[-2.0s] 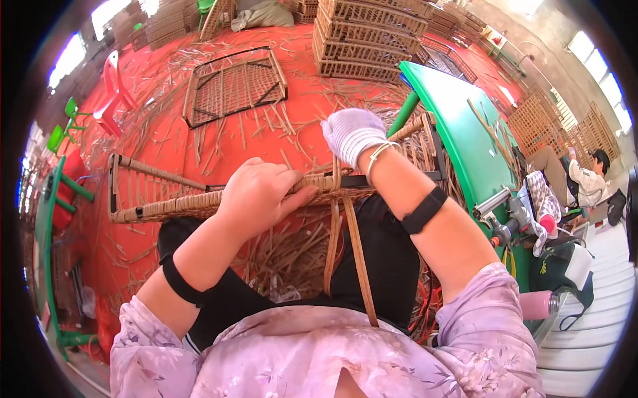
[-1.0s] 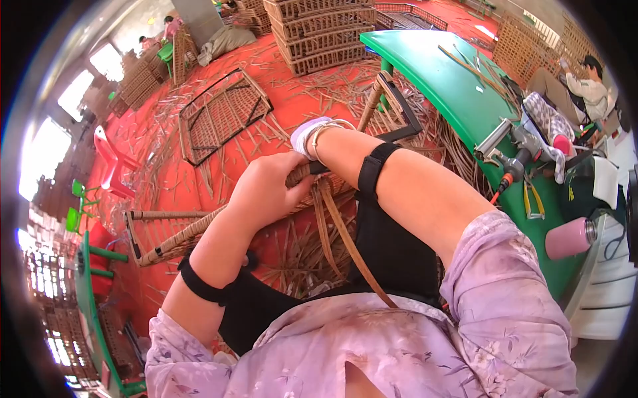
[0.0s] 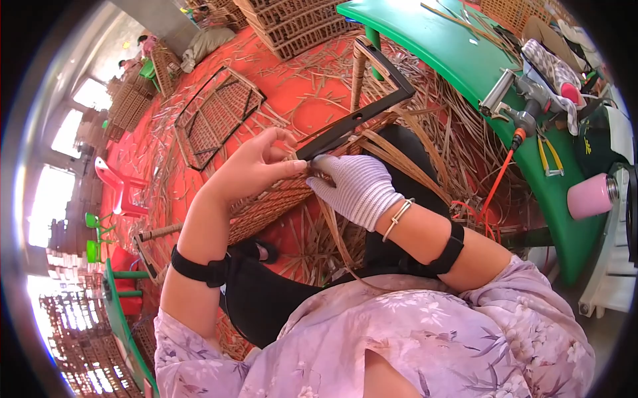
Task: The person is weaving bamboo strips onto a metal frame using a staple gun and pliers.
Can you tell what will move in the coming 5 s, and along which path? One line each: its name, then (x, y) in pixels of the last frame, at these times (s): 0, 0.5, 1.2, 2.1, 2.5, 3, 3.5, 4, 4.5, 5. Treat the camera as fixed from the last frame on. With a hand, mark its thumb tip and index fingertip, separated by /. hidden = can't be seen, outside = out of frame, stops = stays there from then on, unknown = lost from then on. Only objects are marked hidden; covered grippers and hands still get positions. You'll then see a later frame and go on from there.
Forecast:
woven bamboo metal basket frame: (284, 179) (282, 178) (283, 172) (281, 171) (280, 175) (282, 164) (289, 149) (282, 159) (276, 164) (268, 170)
gray pneumatic staple gun: (521, 101) (521, 101) (521, 101) (521, 101) (521, 101) (521, 101) (521, 101) (521, 103) (521, 104) (381, 179)
left hand: (302, 166)/(294, 148) (290, 143)/(294, 145) (307, 175)/(301, 152) (306, 153)/(290, 152) (308, 134)/(284, 150) (292, 112)/(273, 136) (284, 106)/(271, 133) (292, 108)/(276, 134) (291, 102)/(278, 130) (289, 99)/(276, 132)
right hand: (313, 181)/(319, 172) (304, 173)/(310, 174) (319, 157)/(326, 179) (309, 120)/(304, 140) (403, 82)/(380, 99) (538, 108)/(526, 110) (557, 111)/(547, 117) (541, 92)/(529, 103) (526, 85)/(527, 93) (431, 169)/(421, 133)

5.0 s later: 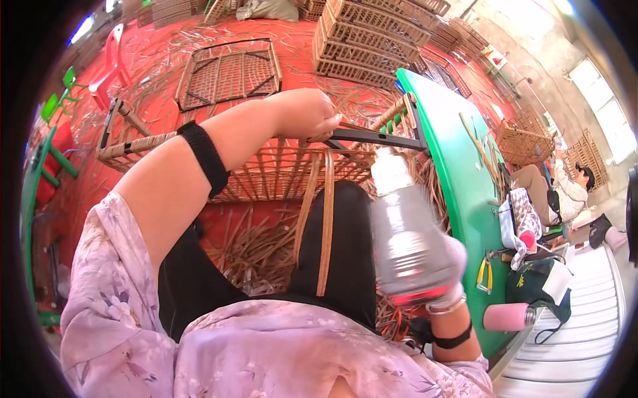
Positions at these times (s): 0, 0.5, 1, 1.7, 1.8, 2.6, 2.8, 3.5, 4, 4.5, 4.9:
woven bamboo metal basket frame: (279, 161) (277, 160) (277, 160) (277, 158) (279, 156) (284, 180) (292, 178) (303, 181) (285, 182) (276, 176) (277, 177)
gray pneumatic staple gun: (407, 234) (343, 204) (338, 200) (338, 200) (340, 198) (490, 215) (489, 224) (485, 218) stops
yellow-handled pliers: (484, 274) (484, 274) (484, 274) (484, 274) (484, 274) (484, 274) (484, 274) (484, 274) (487, 276) (483, 240) (376, 193)
left hand: (344, 120)/(309, 136) (346, 120)/(315, 131) (345, 119)/(315, 129) (346, 119)/(316, 128) (346, 117)/(314, 127) (339, 151)/(307, 164) (342, 152)/(308, 164) (329, 152)/(297, 155) (341, 158)/(339, 150) (351, 142)/(338, 171) (348, 140)/(329, 169)
right hand: (411, 242)/(421, 214) (358, 234)/(364, 195) (358, 232)/(359, 194) (354, 230)/(358, 196) (354, 228)/(360, 195) (492, 210)/(488, 214) (497, 214)/(490, 219) (501, 238)/(508, 244) (479, 286)/(495, 285) (474, 246)/(495, 227) (402, 209)/(407, 181)

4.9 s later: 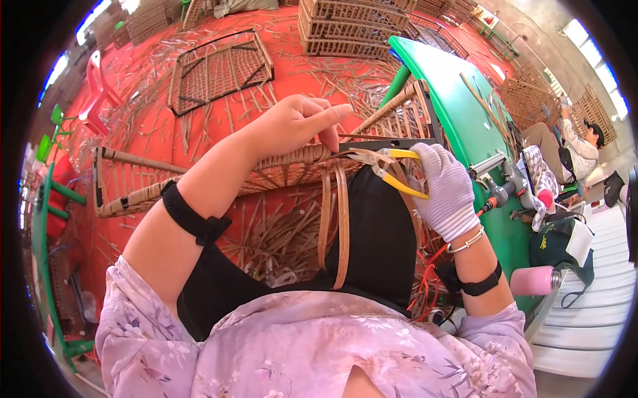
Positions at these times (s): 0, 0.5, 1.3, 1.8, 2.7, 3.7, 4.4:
woven bamboo metal basket frame: (279, 164) (273, 166) (272, 167) (265, 165) (259, 175) (239, 176) (233, 186)
yellow-handled pliers: (387, 165) (372, 162) (425, 157) (514, 227) (508, 229) stops
left hand: (348, 113)/(333, 146) (347, 102)/(330, 139) (342, 101)/(328, 135) (310, 153)/(294, 152) (269, 197)/(245, 187) (261, 181)/(237, 175) (267, 187)/(240, 181)
right hand: (416, 178)/(417, 149) (404, 170)/(404, 142) (429, 162)/(447, 150) (502, 229)/(520, 231) (352, 177)/(353, 158) (306, 199)/(296, 187) (415, 225)/(392, 262)

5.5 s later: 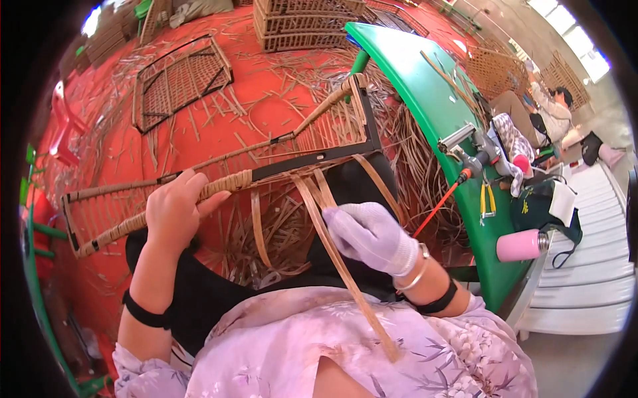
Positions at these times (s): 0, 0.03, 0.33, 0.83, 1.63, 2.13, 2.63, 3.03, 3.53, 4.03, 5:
woven bamboo metal basket frame: (234, 174) (234, 174) (236, 168) (240, 170) (234, 166) (229, 164) (227, 163) (229, 163) (228, 163) (231, 168) (234, 171)
left hand: (223, 195)/(198, 192) (222, 195)/(199, 192) (224, 190)/(201, 186) (218, 185)/(198, 183) (213, 184)/(194, 179) (208, 180)/(191, 180) (207, 180)/(190, 181) (208, 180)/(189, 178) (212, 183)/(193, 181) (218, 184)/(199, 183) (219, 185)/(197, 186)
right hand: (331, 210)/(340, 246) (334, 216)/(346, 253) (374, 170)/(345, 192) (335, 166)/(327, 156) (335, 167)/(343, 160) (322, 168)/(319, 151) (309, 160)/(316, 134) (311, 156)/(310, 136) (312, 157)/(311, 149) (323, 143)/(319, 151) (323, 161)/(320, 161)

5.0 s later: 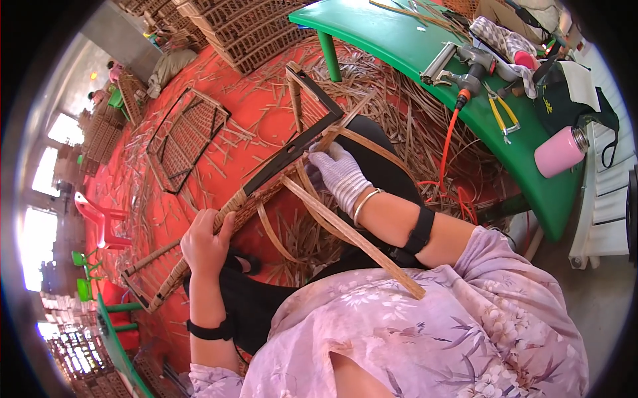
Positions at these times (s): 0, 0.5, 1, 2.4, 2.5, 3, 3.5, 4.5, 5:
woven bamboo metal basket frame: (239, 197) (237, 193) (226, 210) (202, 237) (202, 237) (202, 239) (202, 233) (209, 208) (232, 196)
long bamboo strip: (341, 124) (426, 101) hidden (322, 221) (324, 218) (304, 212) (294, 208) (317, 237) (247, 272)
left hand: (231, 213)/(216, 221) (233, 212)/(216, 219) (239, 209)/(223, 215) (242, 177)/(248, 203) (242, 178)/(248, 205) (238, 178)/(248, 203) (239, 180)/(248, 206) (245, 191)/(243, 180) (251, 195)/(242, 180)
right hand: (311, 151)/(311, 152) (356, 123)/(339, 132) unknown

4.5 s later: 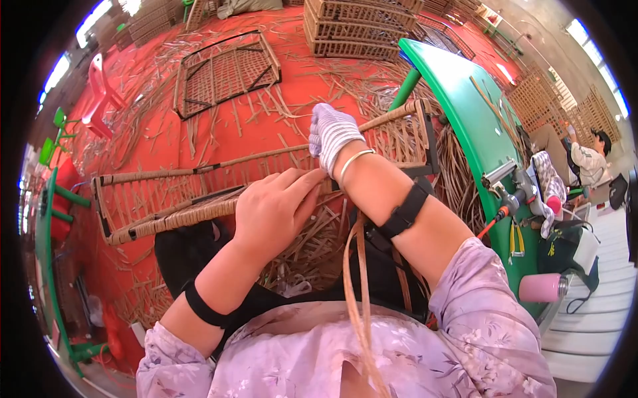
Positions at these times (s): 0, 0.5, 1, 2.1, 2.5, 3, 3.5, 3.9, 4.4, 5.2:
woven bamboo metal basket frame: (269, 181) (295, 182) (279, 185) (301, 179) (300, 179) (301, 177) (298, 181) (295, 180) (267, 191) (266, 185)
long bamboo strip: (351, 269) (245, 259) (300, 311) (402, 223) (404, 225) (408, 226) (413, 231) (342, 214) (356, 246) (350, 265)
left hand: (313, 187)/(316, 174) (311, 193)/(311, 172) (325, 196)/(319, 178) (323, 194)/(319, 178) (326, 196)/(322, 176) (329, 194)/(327, 177) (331, 196)/(329, 178) (321, 200)/(336, 177) (338, 241)/(343, 225) (346, 247)/(356, 225)
right hand: (316, 106)/(318, 116) (297, 121)/(298, 132) (347, 203)/(353, 171) (333, 184)/(319, 180) (339, 182)/(329, 172) (333, 189)/(327, 178) (332, 198)/(334, 188) (331, 224)/(329, 252) (372, 228)/(386, 201) (359, 189)/(352, 171)

